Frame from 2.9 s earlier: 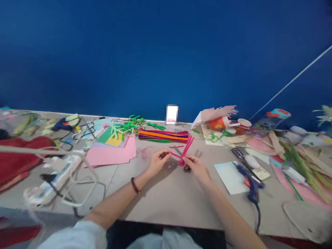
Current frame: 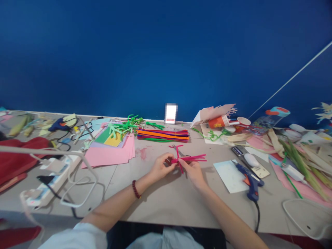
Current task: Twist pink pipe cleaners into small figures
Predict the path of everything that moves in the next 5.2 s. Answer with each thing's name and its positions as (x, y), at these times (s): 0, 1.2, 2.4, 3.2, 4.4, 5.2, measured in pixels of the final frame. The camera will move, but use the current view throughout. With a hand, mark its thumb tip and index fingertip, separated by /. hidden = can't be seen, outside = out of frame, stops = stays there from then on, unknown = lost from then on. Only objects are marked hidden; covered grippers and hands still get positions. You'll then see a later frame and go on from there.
left hand: (177, 164)/(175, 162) (176, 163)/(177, 157) (178, 161)/(175, 163) (175, 160)/(174, 155) (175, 162)/(177, 161) (175, 160)/(177, 157)

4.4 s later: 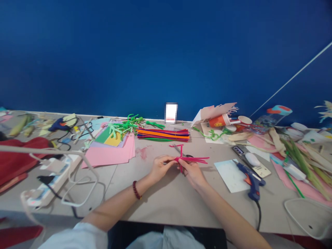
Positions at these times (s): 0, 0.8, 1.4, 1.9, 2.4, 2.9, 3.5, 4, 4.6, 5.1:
pink pipe cleaner figure: (182, 159) (182, 158) (181, 157) (180, 158) (179, 158) (177, 156) (165, 145) (160, 140) stops
short pink pipe cleaner piece: (176, 145) (176, 145) (176, 145) (176, 145) (176, 145) (176, 145) (175, 145) (174, 145) (176, 137) (180, 135)
left hand: (176, 161)/(177, 160) (176, 160)/(177, 156) (176, 160)/(177, 157) (177, 161)/(177, 157) (177, 161)/(176, 153) (176, 158)/(175, 159) (163, 146)/(162, 149) (159, 143)/(158, 143) stops
right hand: (179, 160)/(177, 159) (179, 160)/(179, 158) (179, 159)/(177, 160) (182, 157)/(181, 157) (183, 156)/(180, 158) (179, 159)/(177, 157) (181, 151)/(176, 147) (174, 148)/(172, 149) (175, 141)/(174, 143) (179, 137)/(177, 135)

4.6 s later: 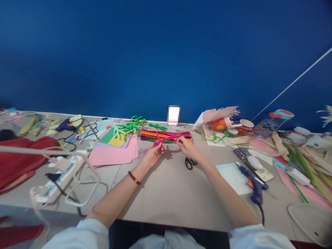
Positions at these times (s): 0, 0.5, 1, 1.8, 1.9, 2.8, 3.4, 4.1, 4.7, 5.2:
pink pipe cleaner figure: (162, 141) (162, 143) (166, 145) (169, 150) (169, 150) (168, 153) stops
left hand: (162, 144)/(161, 144) (162, 143)/(161, 146) (165, 145)/(166, 148) (169, 149)/(170, 149) stops
right hand: (178, 143)/(177, 144) (182, 139)/(180, 137) (178, 143)/(176, 142) (170, 152)/(167, 152) (172, 152)/(170, 150) (176, 149)/(176, 155) (173, 150)/(172, 154) (172, 149)/(170, 149) (172, 148)/(168, 151) (172, 148)/(168, 152)

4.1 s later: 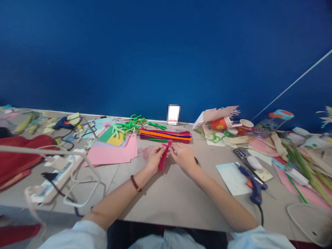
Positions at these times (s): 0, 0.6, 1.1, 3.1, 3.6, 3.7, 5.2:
right hand: (171, 148)/(170, 148) (171, 147)/(168, 150) (171, 148)/(168, 152) (171, 148)/(168, 155) (171, 149)/(168, 155) (171, 149)/(168, 154) (171, 150)/(167, 149)

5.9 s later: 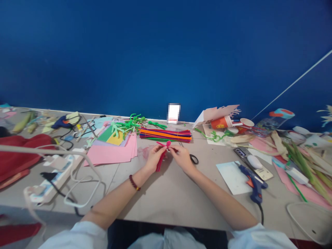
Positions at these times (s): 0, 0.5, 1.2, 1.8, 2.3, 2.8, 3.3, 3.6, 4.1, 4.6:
pink pipe cleaner figure: (165, 151) (165, 149) (167, 148) (172, 156) (168, 150) (167, 150) (169, 151) (169, 151) (169, 149) (168, 147)
left hand: (167, 147)/(165, 148) (167, 146)/(164, 150) (165, 145)/(167, 145) (170, 154)/(170, 155) (167, 147)/(166, 148) (166, 146)/(165, 148) (168, 148)/(167, 150) (168, 147)/(168, 148) (168, 146)/(167, 144) (161, 144)/(165, 144)
right hand: (170, 149)/(167, 149) (171, 147)/(168, 148) (171, 146)/(171, 147) (173, 151)/(173, 153) (169, 148)/(171, 150) (171, 152)/(168, 153) (169, 150)/(168, 150) (172, 147)/(169, 149) (173, 147)/(170, 147) (171, 149)/(167, 145)

